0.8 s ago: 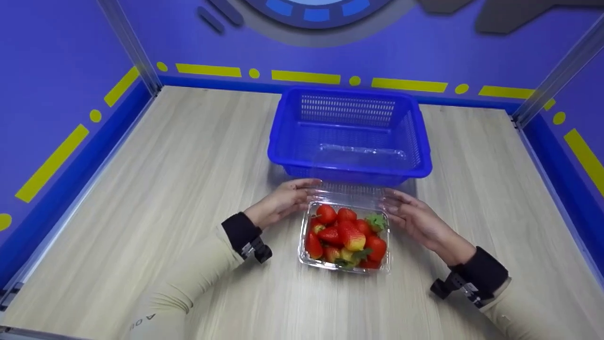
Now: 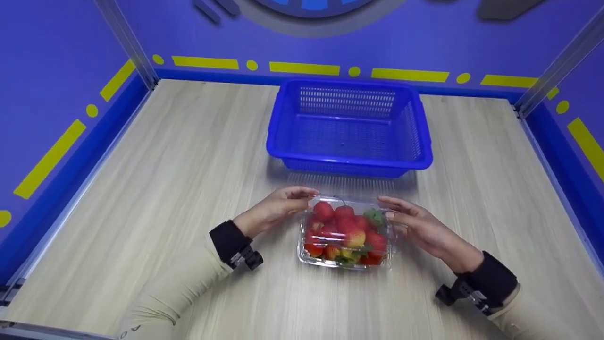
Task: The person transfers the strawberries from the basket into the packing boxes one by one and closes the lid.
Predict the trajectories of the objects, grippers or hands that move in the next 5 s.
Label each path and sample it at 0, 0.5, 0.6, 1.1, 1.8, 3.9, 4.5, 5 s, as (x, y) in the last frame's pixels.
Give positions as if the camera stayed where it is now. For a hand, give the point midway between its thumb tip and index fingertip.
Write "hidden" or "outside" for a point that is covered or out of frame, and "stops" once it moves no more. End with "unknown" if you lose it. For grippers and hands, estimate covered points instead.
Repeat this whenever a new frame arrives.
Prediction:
clear plastic clamshell box of strawberries: (345, 232) (345, 233) (345, 230) (348, 218) (350, 212) (356, 213) (356, 213) (349, 208)
left hand: (317, 203) (309, 200) (305, 210) (314, 238) (317, 235) (355, 245) (352, 244) (346, 240)
right hand: (385, 209) (382, 216) (383, 213) (381, 207) (367, 223) unknown

